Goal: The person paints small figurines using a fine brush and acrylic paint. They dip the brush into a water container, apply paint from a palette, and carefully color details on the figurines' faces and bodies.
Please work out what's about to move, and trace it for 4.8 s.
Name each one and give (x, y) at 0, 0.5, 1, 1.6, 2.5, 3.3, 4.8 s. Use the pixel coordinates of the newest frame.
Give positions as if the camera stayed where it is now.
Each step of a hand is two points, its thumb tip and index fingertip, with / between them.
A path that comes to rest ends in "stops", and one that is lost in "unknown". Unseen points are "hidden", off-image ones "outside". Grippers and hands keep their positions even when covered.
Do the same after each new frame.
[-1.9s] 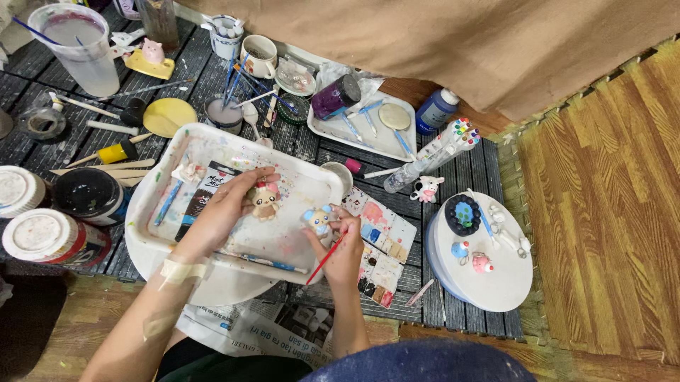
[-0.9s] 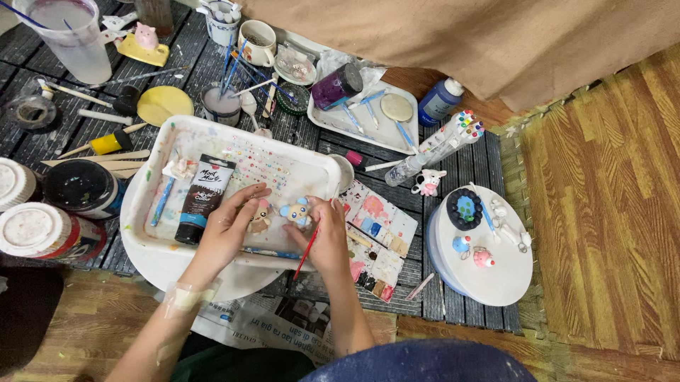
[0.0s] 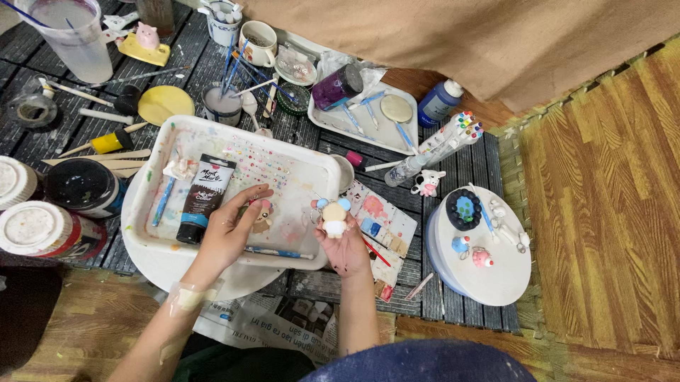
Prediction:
cream figurine keychain with blue ears: (334, 216) (348, 227) (346, 233) (338, 224) (341, 219) (346, 241) (332, 231)
tan figurine with pink and green ears: (261, 215) (262, 217) (263, 218) (265, 220) (275, 188) (271, 179) (271, 179)
red fine paintbrush: (365, 243) (368, 244) (367, 245) (368, 246) (353, 261) (379, 270) (440, 250)
left hand: (259, 204)/(267, 188) (258, 206)/(265, 189) (255, 204)/(263, 187) (256, 205)/(266, 189) (291, 166)/(292, 165) (335, 268)/(338, 217) (328, 254)/(318, 213)
right hand: (352, 223)/(334, 209) (366, 231)/(341, 211) (361, 241)/(337, 215) (354, 231)/(333, 208) (329, 228)/(361, 233) (363, 247)/(347, 225) (418, 247)/(420, 250)

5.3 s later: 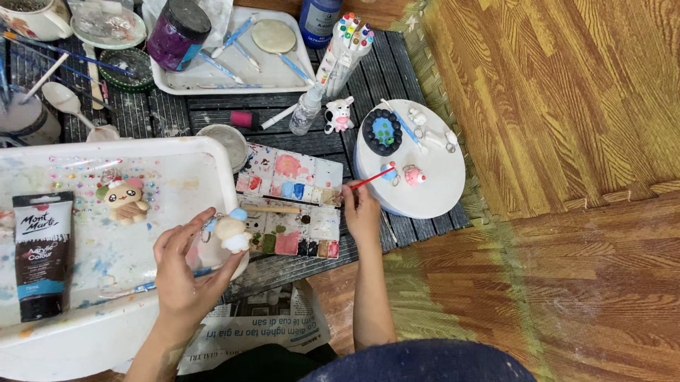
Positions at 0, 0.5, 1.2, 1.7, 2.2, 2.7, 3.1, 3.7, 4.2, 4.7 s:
cream figurine keychain with blue ears: (233, 230) (231, 231) (230, 229) (230, 231) (230, 229) (181, 232) (146, 251) (151, 256) (148, 256) (145, 256)
red fine paintbrush: (367, 180) (360, 177) (355, 183) (358, 184) (366, 186) (331, 229) (263, 264) (257, 231) stops
left hand: (242, 253)/(197, 220) (240, 254)/(198, 222) (240, 252)/(200, 220) (239, 252)/(199, 222) (240, 252)/(199, 221) (194, 256)/(148, 225) (170, 270)/(107, 247) (172, 272)/(110, 257) (168, 269)/(102, 263) (168, 269)/(100, 265)
right hand: (344, 188)/(346, 189) (342, 185)/(344, 185) (341, 189)/(342, 189) (343, 190)/(344, 190) (346, 192)/(348, 192) (311, 222)/(302, 224) (210, 269)/(215, 265) (216, 239)/(217, 241) (207, 243)/(212, 244) (205, 242)/(211, 243)

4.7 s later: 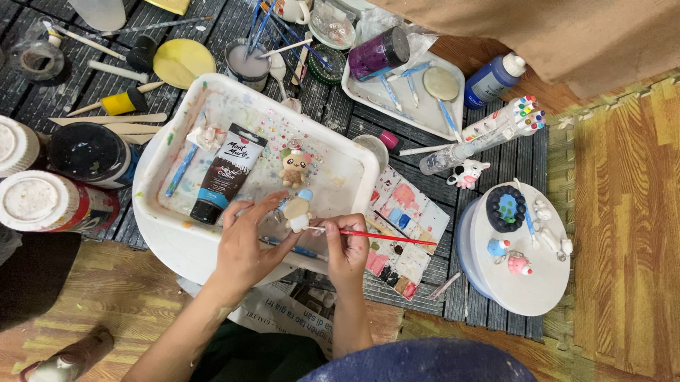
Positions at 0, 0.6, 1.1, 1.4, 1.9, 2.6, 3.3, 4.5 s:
red fine paintbrush: (371, 236) (372, 236) (376, 238) (370, 242) (368, 243) (363, 245) (365, 246) (362, 256)
right hand: (330, 224)/(333, 227) (332, 223)/(336, 226) (337, 223)/(338, 227) (327, 228)/(332, 233) (324, 227)/(331, 230) (317, 230)/(325, 232) stops

